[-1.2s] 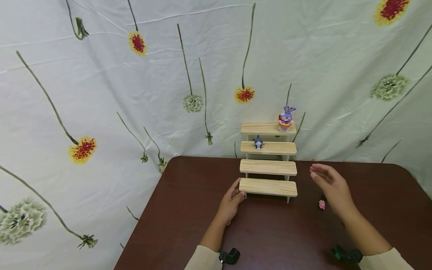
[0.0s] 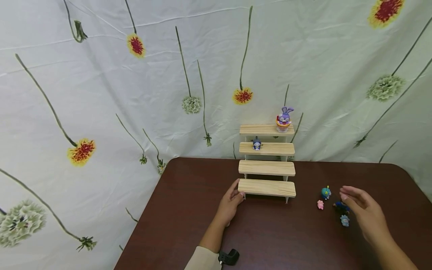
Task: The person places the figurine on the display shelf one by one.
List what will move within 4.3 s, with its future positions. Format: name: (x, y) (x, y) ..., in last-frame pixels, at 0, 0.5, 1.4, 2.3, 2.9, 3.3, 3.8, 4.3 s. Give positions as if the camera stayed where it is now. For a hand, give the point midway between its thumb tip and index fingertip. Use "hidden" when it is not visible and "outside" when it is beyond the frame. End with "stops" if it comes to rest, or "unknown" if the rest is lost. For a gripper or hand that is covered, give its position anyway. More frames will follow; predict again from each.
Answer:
right hand: (331, 190) (333, 204) (335, 211) (333, 212) (333, 215) (333, 215) (335, 214) (334, 212)

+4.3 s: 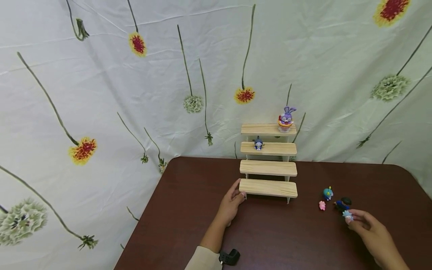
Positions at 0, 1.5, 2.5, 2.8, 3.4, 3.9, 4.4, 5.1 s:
small light blue figurine: (348, 216) (334, 204) (324, 193) (319, 188) (313, 180) (307, 171) (300, 164) (293, 154)
right hand: (337, 213) (323, 202) (310, 191) (307, 186) (300, 177) (294, 168) (289, 160) (282, 151)

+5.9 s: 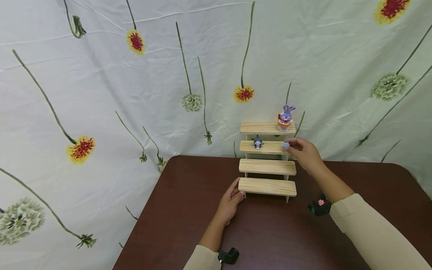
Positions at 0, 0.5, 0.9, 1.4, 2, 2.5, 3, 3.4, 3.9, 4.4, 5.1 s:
right hand: (275, 143) (274, 144) (274, 145) (274, 144) (280, 142) (288, 142) (297, 147) (303, 153) (310, 161) (319, 169) (329, 181)

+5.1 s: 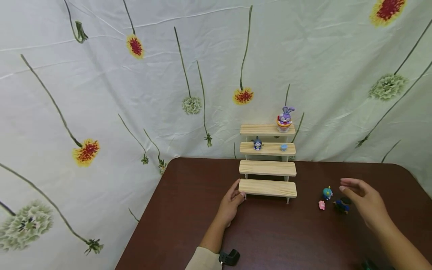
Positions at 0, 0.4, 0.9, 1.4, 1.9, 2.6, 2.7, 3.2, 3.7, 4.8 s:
black-haired toy figure in blue shirt: (343, 205) (343, 205) (343, 205) (343, 205) (343, 205) (341, 204) (341, 204) (344, 201) (345, 196) (334, 189)
right hand: (329, 182) (332, 190) (333, 193) (334, 195) (333, 195) (333, 197) (334, 197) (335, 194) (336, 189) (325, 183)

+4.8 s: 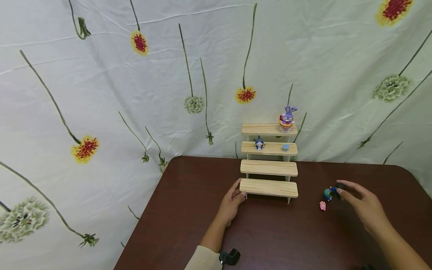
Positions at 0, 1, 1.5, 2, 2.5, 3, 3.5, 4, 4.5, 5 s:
black-haired toy figure in blue shirt: (336, 191) (322, 185) (316, 183) (310, 181) (304, 178) (299, 172) (291, 169) (283, 166) (276, 165) (272, 165)
right hand: (327, 183) (313, 177) (307, 176) (301, 173) (295, 170) (290, 165) (282, 162) (275, 160) (267, 159) (263, 158)

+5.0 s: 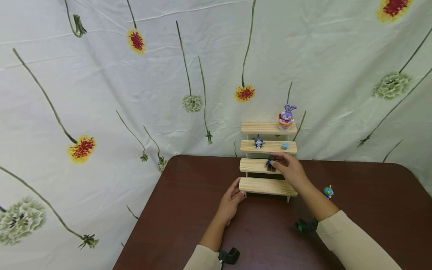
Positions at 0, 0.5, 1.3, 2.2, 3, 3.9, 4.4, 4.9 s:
right hand: (262, 157) (262, 157) (263, 156) (276, 158) (288, 168) (301, 182) (308, 188) (311, 194)

